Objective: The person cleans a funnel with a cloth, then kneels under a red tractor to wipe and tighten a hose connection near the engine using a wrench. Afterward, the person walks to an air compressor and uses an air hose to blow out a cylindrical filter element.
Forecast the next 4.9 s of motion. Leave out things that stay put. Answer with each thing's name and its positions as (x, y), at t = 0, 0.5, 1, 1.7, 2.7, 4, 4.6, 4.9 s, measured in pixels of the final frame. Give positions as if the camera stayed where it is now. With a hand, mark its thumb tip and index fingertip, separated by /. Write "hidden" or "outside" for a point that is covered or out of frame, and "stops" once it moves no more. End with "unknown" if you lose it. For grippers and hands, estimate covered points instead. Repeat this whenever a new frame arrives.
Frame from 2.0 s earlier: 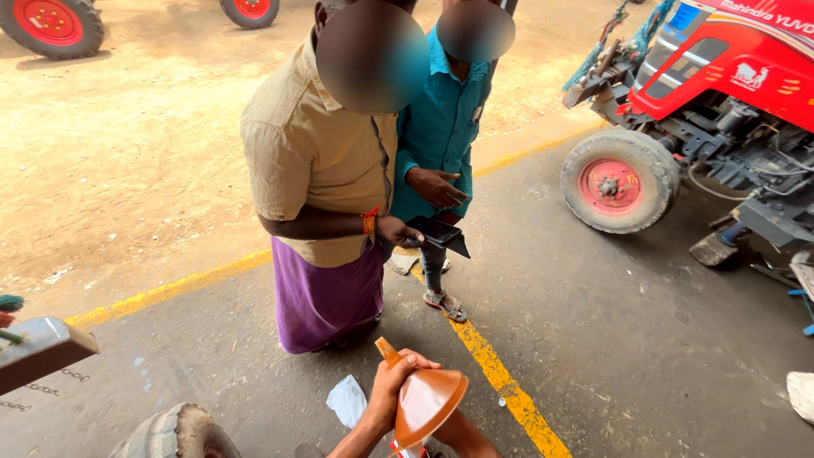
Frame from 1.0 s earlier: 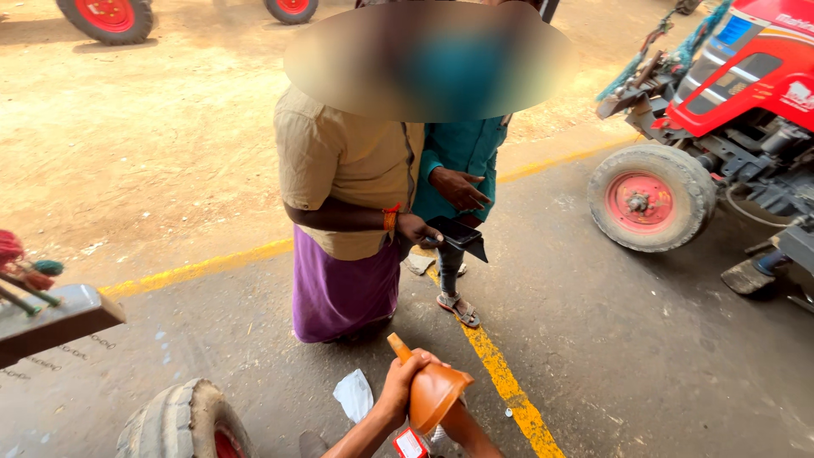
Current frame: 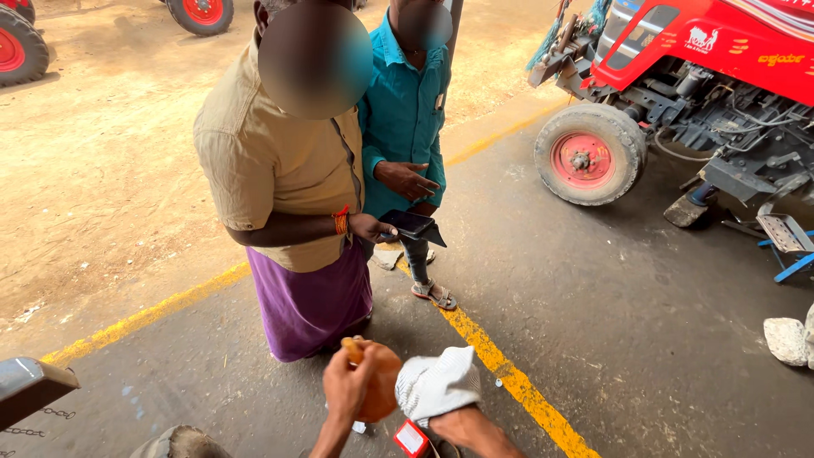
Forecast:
orange plastic funnel: (375, 382) (409, 367) (424, 366) (378, 355) (406, 351) (387, 337) (440, 345) (420, 377)
white striped cloth: (436, 383) (432, 386) (457, 362) (467, 350) (438, 371) (449, 368) (459, 366) (462, 365)
left hand: (372, 346)/(368, 342) (420, 369)/(412, 350) (409, 358)/(386, 334) (406, 384)/(404, 370) (398, 394)/(404, 383) (357, 326)/(356, 304) (440, 390)/(439, 356) (388, 339)/(384, 323)
right hand: (417, 417)/(412, 405) (409, 404)/(404, 380) (451, 344)/(438, 342) (444, 345)/(439, 342) (424, 388)/(411, 373) (441, 374)/(429, 358) (420, 357)/(413, 345) (406, 386)/(396, 368)

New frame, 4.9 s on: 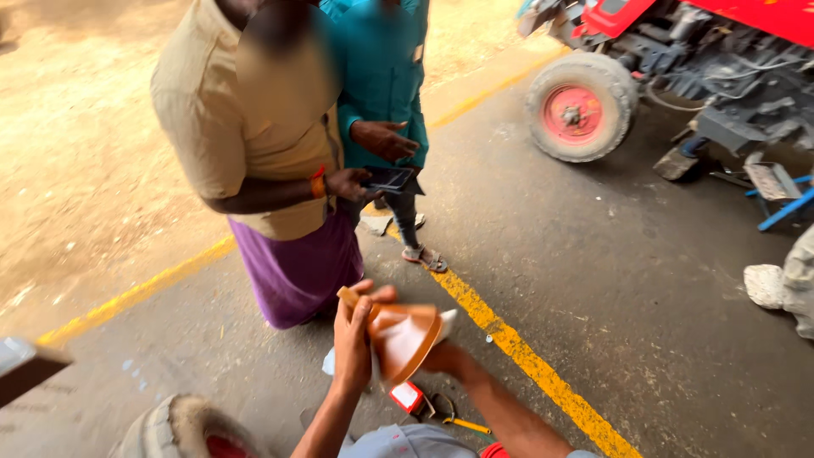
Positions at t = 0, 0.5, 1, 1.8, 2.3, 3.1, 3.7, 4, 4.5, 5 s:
orange plastic funnel: (399, 337) (413, 345) (407, 354) (383, 344) (385, 338) (399, 332) (397, 337) (413, 339) (419, 347) (426, 353)
white striped cloth: (444, 324) (419, 392) (436, 347) (414, 343) (422, 335) (434, 325) (408, 375) (426, 388) (463, 341) (451, 403)
left hand: (366, 302)/(362, 287) (389, 310)/(397, 292) (387, 318)/(403, 318) (363, 309)/(379, 304) (358, 308)/(380, 307) (370, 312)/(386, 309) (369, 313)/(389, 318) (380, 318)/(399, 306) (394, 315)/(414, 311) (399, 320)/(419, 312)
right hand: (389, 347)/(379, 330) (385, 343)/(376, 329) (391, 369)/(383, 353) (383, 353)/(380, 334) (381, 350)/(377, 338) (393, 341)/(388, 327) (394, 349)/(390, 334) (408, 355)/(399, 342) (407, 358)/(400, 333) (415, 332)/(405, 325)

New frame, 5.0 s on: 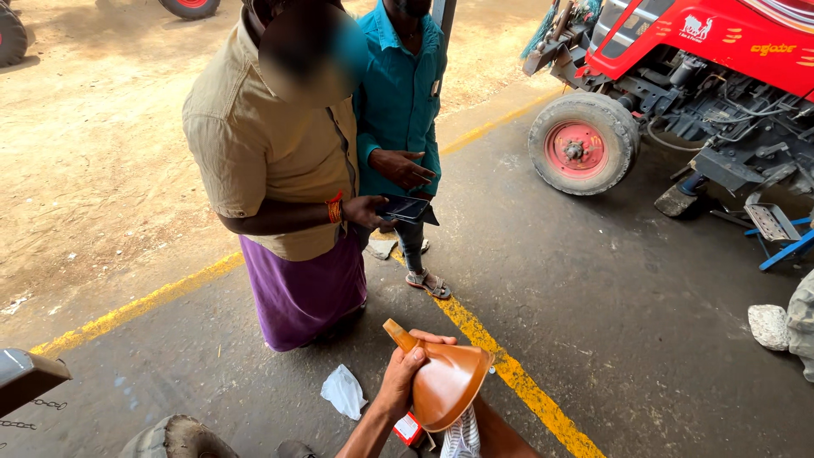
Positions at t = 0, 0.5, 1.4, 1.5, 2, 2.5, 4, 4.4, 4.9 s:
orange plastic funnel: (445, 382) (431, 372) (283, 417) (302, 435) outside outside outside outside outside
white striped cloth: (462, 435) (471, 368) (391, 415) (362, 422) outside outside outside outside outside
left hand: (420, 347)/(438, 339) (412, 343)/(420, 343) (221, 449)/(227, 432) outside outside outside unknown
right hand: (427, 359)/(416, 351) (429, 374)/(416, 361) (386, 396)/(364, 395) (356, 406)/(335, 409) outside outside outside outside outside

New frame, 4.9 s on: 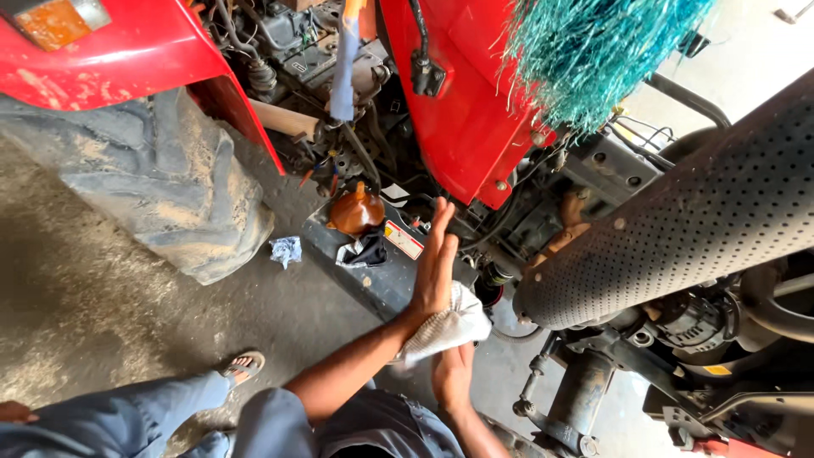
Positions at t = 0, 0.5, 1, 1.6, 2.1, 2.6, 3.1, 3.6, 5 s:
white striped cloth: (448, 326) (461, 330) (475, 309) (437, 337) (486, 315) (488, 329) outside outside outside
left hand: (460, 253)/(455, 216) (449, 260)/(441, 216) (460, 290)/(449, 243) (414, 267)/(400, 227) (452, 337)/(450, 294) (437, 408)/(451, 354) (408, 447)/(448, 416) outside outside
right hand: (456, 330)/(456, 313) (459, 330)/(464, 305) (447, 324)/(454, 294) (424, 354)/(427, 328) (455, 323)/(458, 301) (447, 345)/(455, 320) outside outside outside

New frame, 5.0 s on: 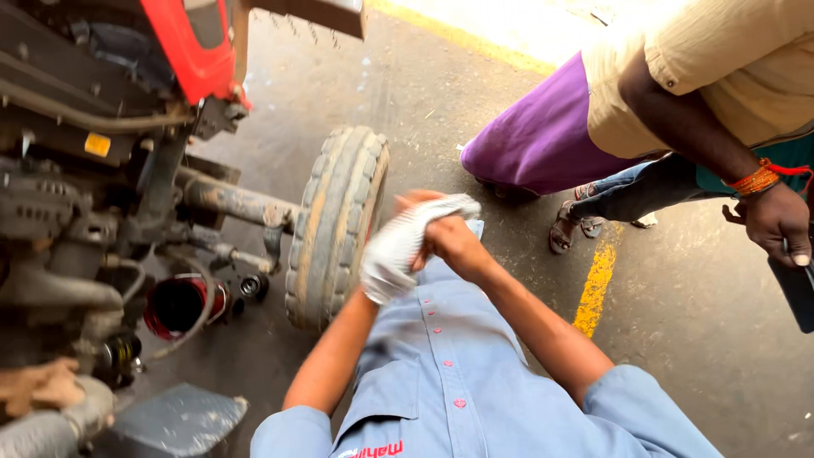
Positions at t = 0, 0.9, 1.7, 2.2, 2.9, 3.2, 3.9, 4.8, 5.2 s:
white striped cloth: (404, 242) outside outside outside outside outside outside outside outside
left hand: (423, 212)/(431, 223) outside outside outside outside outside outside outside outside
right hand: (427, 224)/(412, 230) outside outside outside outside outside outside outside outside

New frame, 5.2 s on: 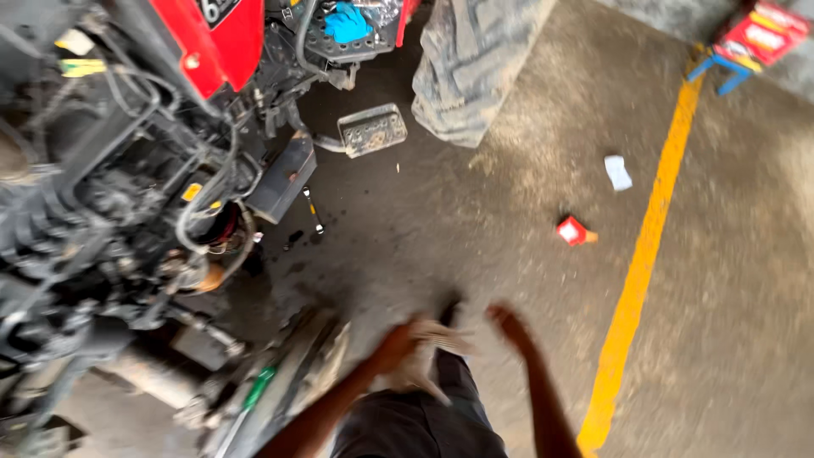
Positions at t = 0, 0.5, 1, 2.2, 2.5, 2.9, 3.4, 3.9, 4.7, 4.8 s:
white striped cloth: (426, 356) (391, 338) (436, 318) (277, 281) (251, 258) (259, 249) (261, 243) (262, 238) (263, 229) (263, 230)
left hand: (432, 337)/(422, 328) (414, 297)/(400, 315) (432, 282)/(435, 286) (267, 283)/(266, 283) (244, 261)/(240, 262) (233, 252)/(232, 249) (242, 239)/(246, 236) (250, 233)/(251, 233) stops
right hand: (494, 308)/(492, 308) (472, 263)/(485, 268) (447, 199)/(451, 200) (275, 252)/(272, 253) (253, 249)/(247, 251) (251, 246)/(245, 244) (254, 234)/(249, 234) (254, 234)/(249, 231) (256, 225)/(255, 224) (256, 226)/(255, 228)

